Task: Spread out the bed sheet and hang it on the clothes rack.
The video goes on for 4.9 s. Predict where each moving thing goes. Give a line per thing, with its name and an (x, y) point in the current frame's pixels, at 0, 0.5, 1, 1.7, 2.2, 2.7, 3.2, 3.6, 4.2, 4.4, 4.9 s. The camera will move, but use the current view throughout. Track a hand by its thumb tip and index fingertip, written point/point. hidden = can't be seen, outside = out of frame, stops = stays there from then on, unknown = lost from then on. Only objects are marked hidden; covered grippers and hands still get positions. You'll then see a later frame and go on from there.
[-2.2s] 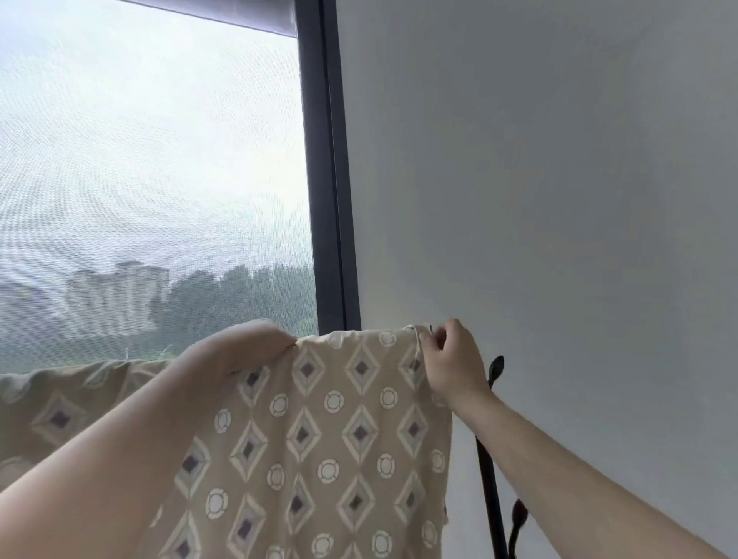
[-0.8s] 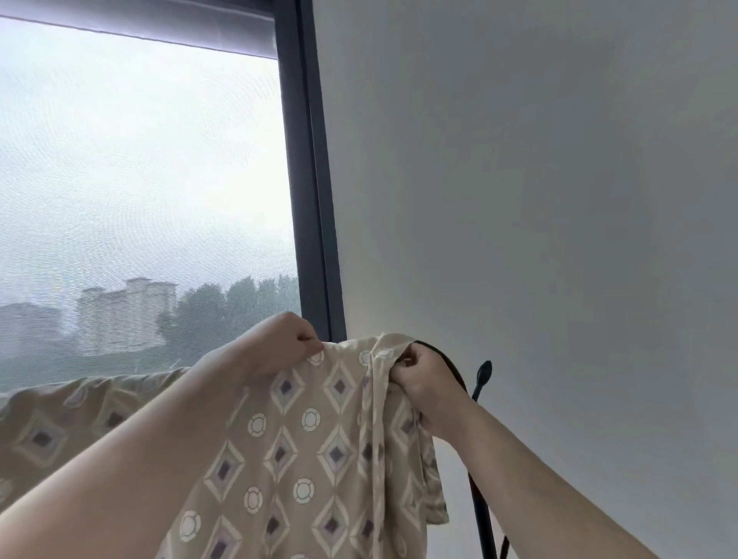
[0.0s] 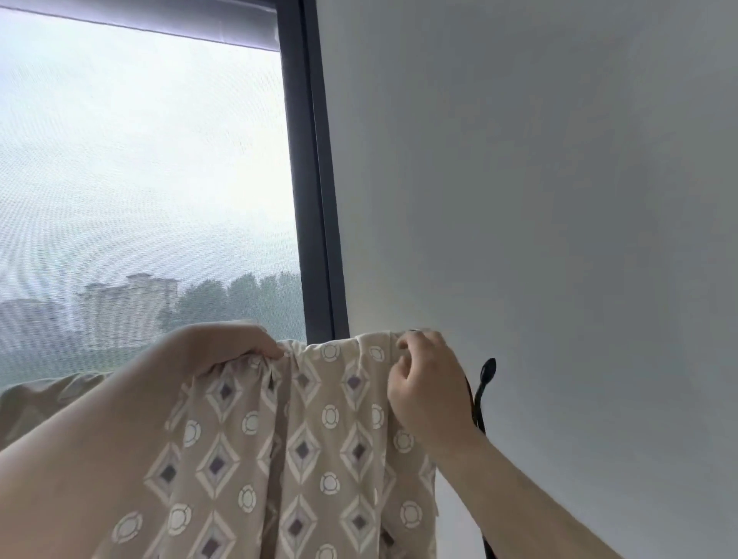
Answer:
beige diamond-patterned bed sheet: (254, 461) (255, 461) (253, 469) (241, 470) (239, 478) (231, 493) (171, 485) (123, 493) (72, 503) (54, 513) outside
left hand: (281, 368)/(270, 382) (286, 360)/(260, 377) (276, 342)/(263, 369) (277, 348)/(260, 368) (267, 346)/(257, 369) (266, 348)/(256, 370) (96, 375)/(67, 404) (65, 377)/(53, 401) outside outside outside
right hand: (405, 360)/(401, 352) (425, 320)/(426, 346) (422, 366)/(426, 396) (417, 321)/(412, 331) (407, 326)/(408, 341) (300, 342)/(306, 356) (272, 341)/(298, 368) (118, 371)/(149, 388) (119, 359)/(164, 395) (105, 364)/(130, 388) outside

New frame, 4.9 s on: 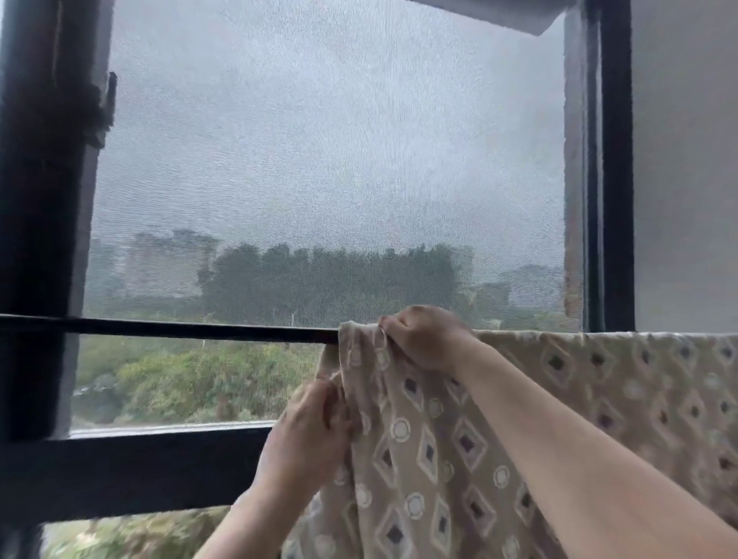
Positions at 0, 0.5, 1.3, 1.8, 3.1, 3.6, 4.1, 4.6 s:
beige diamond-patterned bed sheet: (502, 455) (492, 477) (499, 481) (507, 479) (406, 440) (413, 446) (407, 440) (399, 459)
left hand: (351, 409)/(343, 403) (381, 412)/(396, 381) (382, 339)/(416, 343) (356, 380)/(378, 380) (194, 282)/(197, 282) (227, 321)/(263, 334) (171, 289)/(172, 278) (234, 478)/(229, 465)
right hand: (379, 314)/(406, 346) (379, 313)/(415, 348) (394, 313)/(416, 334) (398, 300)/(437, 345) (401, 317)/(444, 348) (410, 316)/(448, 344) (402, 318)/(439, 352) (410, 317)/(441, 352)

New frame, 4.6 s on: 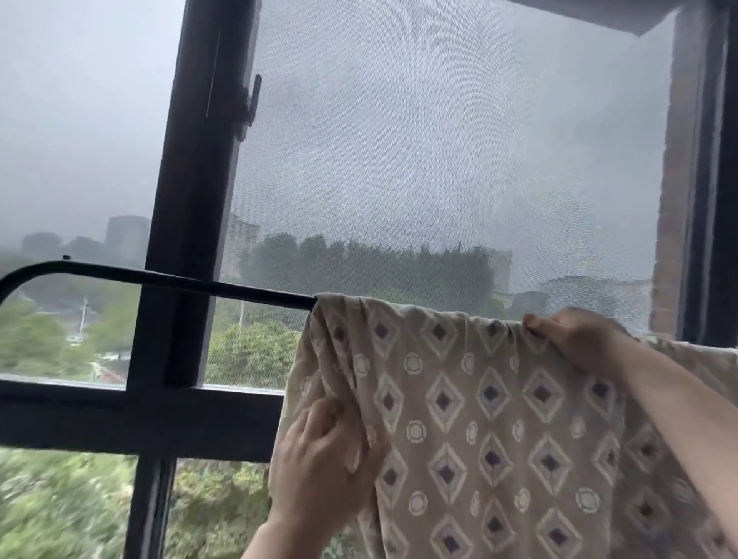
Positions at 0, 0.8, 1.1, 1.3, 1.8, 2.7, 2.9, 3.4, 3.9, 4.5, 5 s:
beige diamond-patterned bed sheet: (525, 444) (500, 470) (506, 458) (516, 458) (550, 480) (560, 540) (563, 537) (587, 508) (550, 460) (525, 450) (512, 436)
left hand: (378, 440)/(365, 429) (281, 408)/(279, 416) (320, 368)/(312, 375) (323, 306)/(334, 315) (321, 370)/(324, 405) (193, 515)/outside outside (328, 435)/(362, 462) (301, 278)/(313, 286) (329, 275)/(318, 292) (314, 283)/(306, 293)
right hand: (522, 315)/(556, 351) (502, 314)/(534, 356) (509, 310)/(529, 348) (519, 309)/(542, 345) (527, 308)/(542, 346) (535, 329)/(563, 348) (529, 312)/(559, 347) (539, 301)/(547, 326) (536, 279)/(566, 325) (433, 286)/(432, 289) (414, 303)/(418, 310)

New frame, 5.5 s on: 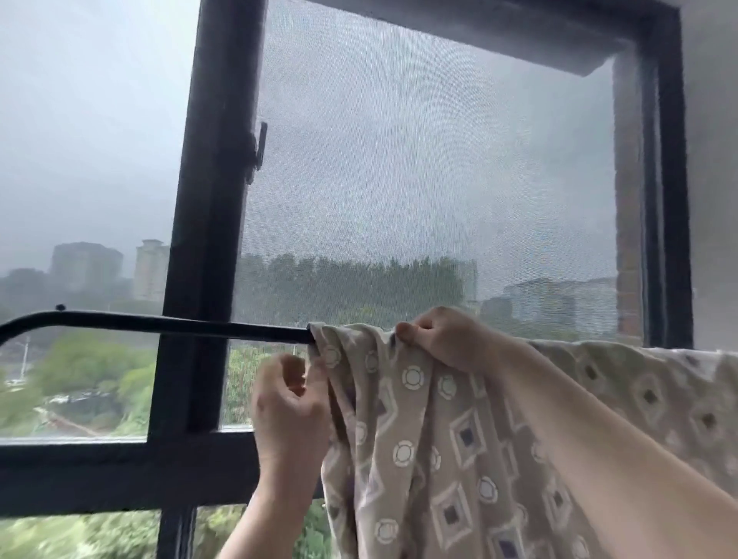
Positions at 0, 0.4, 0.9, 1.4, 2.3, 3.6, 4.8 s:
beige diamond-patterned bed sheet: (525, 461) (518, 471) (501, 460) (495, 460) (498, 450) (465, 476) (435, 462)
left hand: (321, 356)/(315, 367) (353, 398)/(360, 406) (276, 295)/(290, 300) (271, 303)/(266, 323) (268, 314)/(269, 331) (290, 409)/(323, 419) (233, 292)/(237, 304)
right hand: (392, 323)/(412, 358) (387, 322)/(402, 358) (404, 309)/(427, 342) (441, 338)/(443, 341) (429, 332)/(427, 338) (360, 331)/(407, 361) (378, 332)/(395, 350)

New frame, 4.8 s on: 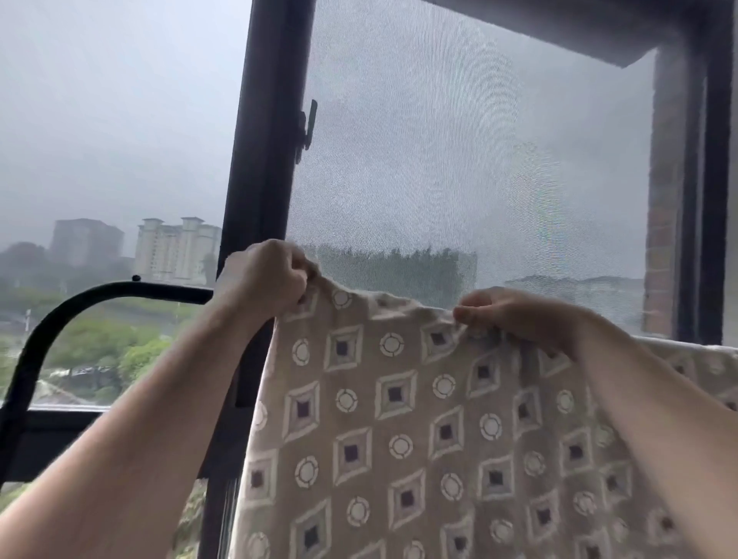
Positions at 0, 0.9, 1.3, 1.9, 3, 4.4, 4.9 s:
beige diamond-patterned bed sheet: (507, 444) (538, 448) (561, 442) (513, 439) (522, 431) (516, 443) (504, 434)
left hand: (298, 271)/(303, 283) (290, 287)/(290, 299) (296, 282)/(295, 293) (292, 280)/(303, 295) (297, 287)/(305, 298) (317, 311)/(320, 335) (329, 280)/(321, 283)
right hand: (445, 316)/(459, 335) (430, 372)/(426, 397) (479, 323)/(482, 352) (408, 291)/(419, 291) (433, 310)/(450, 322) (429, 311)/(436, 342) (431, 316)/(446, 339)

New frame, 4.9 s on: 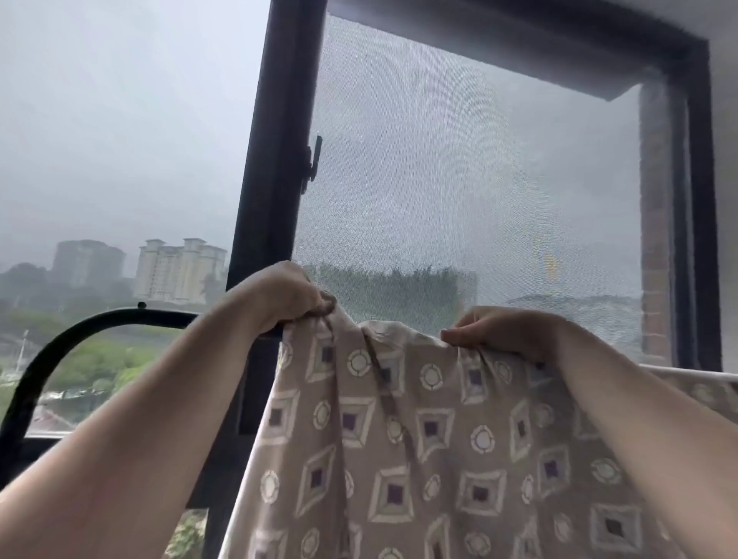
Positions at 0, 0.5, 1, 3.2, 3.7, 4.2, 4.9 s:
beige diamond-patterned bed sheet: (507, 461) (513, 465) (499, 457) (452, 458) (439, 456) (434, 439) (435, 460)
left hand: (334, 308)/(326, 310) (332, 312)/(326, 320) (308, 324)/(304, 330) (225, 338)/(260, 348) (254, 247)/(266, 272) (223, 286)/(200, 305) (199, 324)/(197, 322)
right hand: (433, 344)/(448, 365) (455, 338)/(452, 334) (423, 351)/(424, 349) (458, 367)/(452, 367) (464, 365)/(457, 370) (472, 327)/(478, 337) (454, 351)/(490, 348)

